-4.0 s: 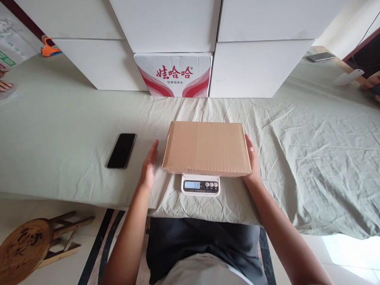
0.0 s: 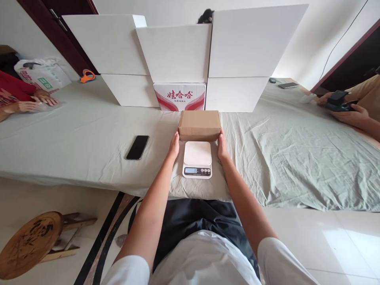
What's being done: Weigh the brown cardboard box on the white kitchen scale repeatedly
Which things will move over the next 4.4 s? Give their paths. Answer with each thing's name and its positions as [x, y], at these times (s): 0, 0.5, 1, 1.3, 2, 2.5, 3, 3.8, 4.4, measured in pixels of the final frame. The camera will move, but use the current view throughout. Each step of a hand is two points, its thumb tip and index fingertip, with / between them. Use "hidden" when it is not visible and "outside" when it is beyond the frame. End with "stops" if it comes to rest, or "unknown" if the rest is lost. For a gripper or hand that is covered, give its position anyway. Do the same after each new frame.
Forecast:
brown cardboard box: [200, 125] [200, 125] [199, 125] [201, 122] [199, 138] stops
right hand: [222, 134]/[221, 126] [221, 135]/[221, 126] [221, 136]/[220, 126] [227, 142]/[227, 129] [222, 158]/[225, 145] [227, 159]/[229, 145] [234, 148]/[234, 138] [234, 151]/[234, 140] [236, 151]/[235, 140]

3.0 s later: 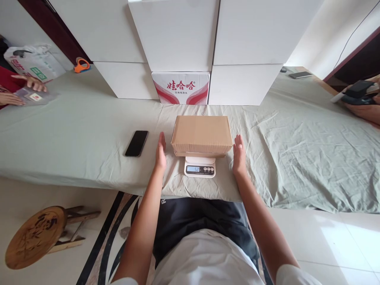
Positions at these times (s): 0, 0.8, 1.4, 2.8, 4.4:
brown cardboard box: [202, 135] [202, 135] [202, 135] [202, 118] [202, 118]
left hand: [159, 142]/[162, 131] [160, 143]/[164, 132] [160, 144]/[164, 133] [177, 123]/[182, 120] [179, 130]/[181, 122]
right hand: [240, 146]/[240, 135] [241, 149]/[240, 137] [242, 149]/[242, 137] [228, 123]/[221, 113] [225, 133]/[222, 125]

